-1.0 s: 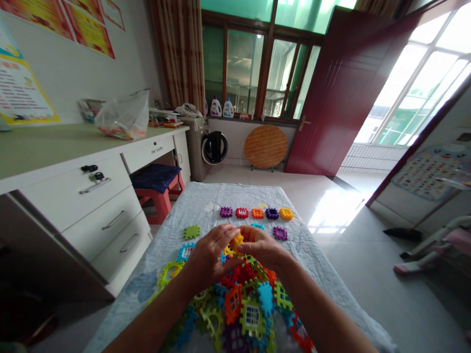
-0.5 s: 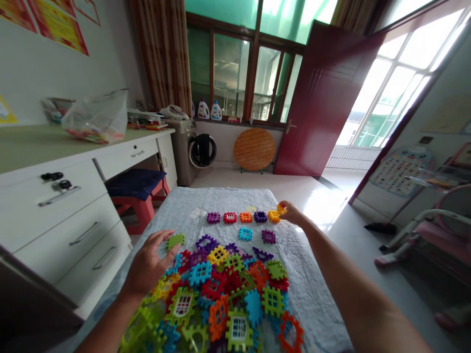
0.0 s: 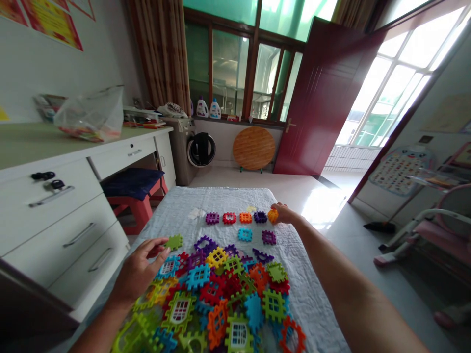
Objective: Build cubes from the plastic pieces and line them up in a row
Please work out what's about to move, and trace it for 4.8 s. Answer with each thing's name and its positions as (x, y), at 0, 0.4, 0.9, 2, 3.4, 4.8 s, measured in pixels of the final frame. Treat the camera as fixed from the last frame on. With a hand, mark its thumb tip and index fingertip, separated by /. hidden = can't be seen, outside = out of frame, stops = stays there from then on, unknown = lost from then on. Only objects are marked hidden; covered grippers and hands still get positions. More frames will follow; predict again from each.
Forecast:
light blue piece with white window: (169, 266) (169, 266) (169, 266) (169, 266) (167, 264) (225, 246)
light blue plastic frame piece: (245, 235) (245, 235) (245, 235) (245, 235) (245, 235) (227, 251)
left hand: (169, 250)/(167, 241) (170, 251)/(169, 243) (176, 254)/(174, 246) (174, 255)/(173, 248) (171, 269)/(177, 254) (220, 259)/(232, 242)
right hand: (276, 224)/(270, 210) (275, 223)/(268, 211) (270, 239)/(266, 227) (267, 244)/(263, 227) (253, 243)/(252, 233) (261, 235)/(258, 230)

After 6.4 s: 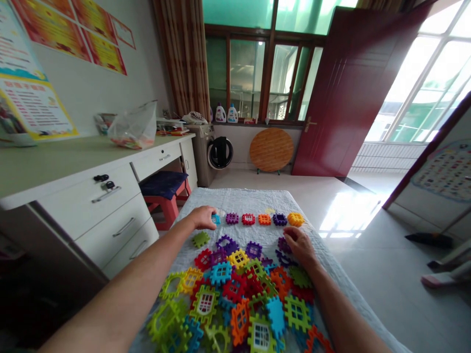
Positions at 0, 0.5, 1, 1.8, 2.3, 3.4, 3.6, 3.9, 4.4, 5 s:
light blue four-pane piece: hidden hidden hidden hidden hidden hidden hidden (253, 259) (271, 249) (265, 247)
pile of colorful plastic pieces: (235, 294) (235, 294) (235, 294) (242, 297) (244, 290) (238, 277) (237, 273) (239, 276) stops
green piece with white window: (261, 335) (261, 335) (261, 335) (261, 335) (262, 318) (252, 283) (250, 281) (265, 267) hidden hidden
left hand: (214, 226)/(216, 220) (212, 225)/(218, 219) (213, 225)/(224, 211) outside/(268, 294) (247, 327)/(262, 280) outside/(248, 297) (233, 310)/(246, 280) (233, 281)/(241, 262) (239, 280)/(240, 251) (235, 261)/(237, 245)
right hand: (286, 235)/(283, 232) (285, 235)/(283, 232) (285, 236)/(282, 232) (265, 330)/(250, 269) (261, 300)/(256, 260) (264, 340)/(251, 279) (266, 310)/(252, 280) (269, 272)/(261, 266) (276, 258)/(265, 243) (271, 257)/(263, 249)

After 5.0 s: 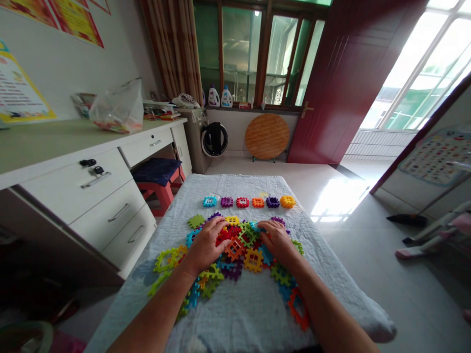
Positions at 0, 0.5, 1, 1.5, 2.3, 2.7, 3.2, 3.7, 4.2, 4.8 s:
solid light blue plastic piece: (264, 261) (264, 261) (264, 261) (264, 261) (264, 261) (270, 256) (267, 256) (250, 243) (250, 242) (245, 242)
light blue four-pane piece: (257, 227) (259, 223) (258, 223) (260, 229) (254, 237) (255, 237) (255, 237) (251, 234) hidden hidden
left hand: (228, 239)/(231, 225) (233, 242)/(231, 230) (231, 241)/(233, 232) (230, 240)/(233, 234) (229, 241)/(232, 239) (229, 241)/(232, 238) (228, 241)/(232, 238) (230, 240)/(232, 238) (229, 241)/(232, 237) (242, 248)/(243, 228)
right hand: (263, 234)/(255, 228) (262, 264)/(260, 240) (264, 234)/(264, 233) (260, 236)/(261, 233) (262, 247)/(260, 230) (270, 266)/(260, 244) (267, 260)/(264, 245) (261, 251)/(247, 229) (259, 249)/(248, 229) (251, 248)/(246, 221)

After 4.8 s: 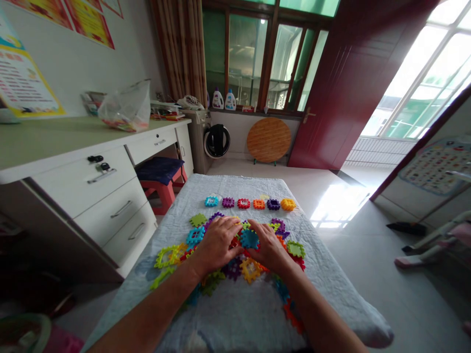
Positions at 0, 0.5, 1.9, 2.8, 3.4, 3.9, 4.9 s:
solid light blue plastic piece: (249, 239) (249, 240) (214, 201) stops
left hand: (243, 248)/(245, 228) (244, 248)/(247, 236) (211, 210)/(214, 198) (207, 208)/(215, 199) (207, 208)/(215, 200) (209, 209)/(215, 201) (209, 211)/(217, 194)
right hand: (251, 248)/(248, 221) (251, 249)/(247, 222) (275, 227)/(278, 204) (292, 225)/(290, 219) stops

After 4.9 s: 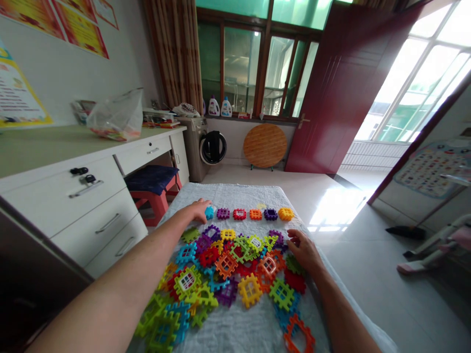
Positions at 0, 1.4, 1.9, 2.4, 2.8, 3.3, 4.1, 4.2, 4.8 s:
green plastic frame piece: (270, 241) (270, 241) (268, 241) (242, 249) (245, 252) (248, 244) (200, 235) (194, 222) (198, 228)
left hand: (203, 223)/(211, 204) (187, 247)/(191, 238) (193, 247)/(198, 241) (192, 247)/(197, 242) (238, 261)/(241, 242) (230, 256)/(234, 240) (209, 239)/(201, 225) (199, 229)/(190, 219) (203, 235)/(191, 233)
right hand: (289, 241)/(286, 234) (280, 245)/(276, 240) (265, 247)/(260, 237) (243, 257)/(237, 246) (243, 254)/(237, 248) (251, 239)/(251, 234) (251, 247)/(247, 230) (256, 242)/(252, 228) (260, 241)/(258, 231)

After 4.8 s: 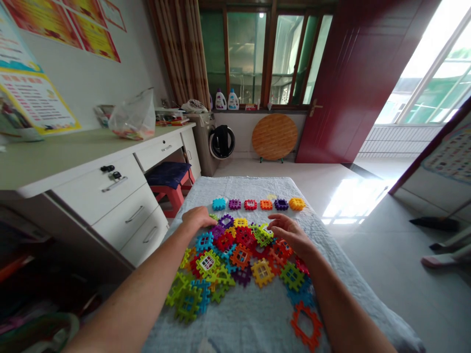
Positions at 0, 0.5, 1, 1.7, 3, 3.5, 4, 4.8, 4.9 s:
green plastic frame piece: (212, 218) (207, 224) (204, 210) (205, 207) (207, 204) (203, 205) stops
lime green plastic frame piece: hidden hidden (180, 258) (180, 258) (180, 258) (180, 258) (180, 258) (184, 245) (185, 237)
left hand: (217, 224)/(206, 222) (214, 227)/(209, 220) (200, 221)/(204, 210) (200, 217)/(204, 207) (201, 213)/(209, 204) (195, 215)/(204, 196) (177, 262)/(191, 240) (183, 248)/(188, 242) (185, 238)/(189, 236)
right hand: (271, 228)/(269, 219) (271, 228)/(269, 220) (271, 228)/(269, 220) (271, 228)/(269, 220) (273, 227)/(270, 220) (279, 223)/(276, 216) (267, 242)/(263, 230) (273, 226)/(270, 219) (275, 225)/(273, 215)

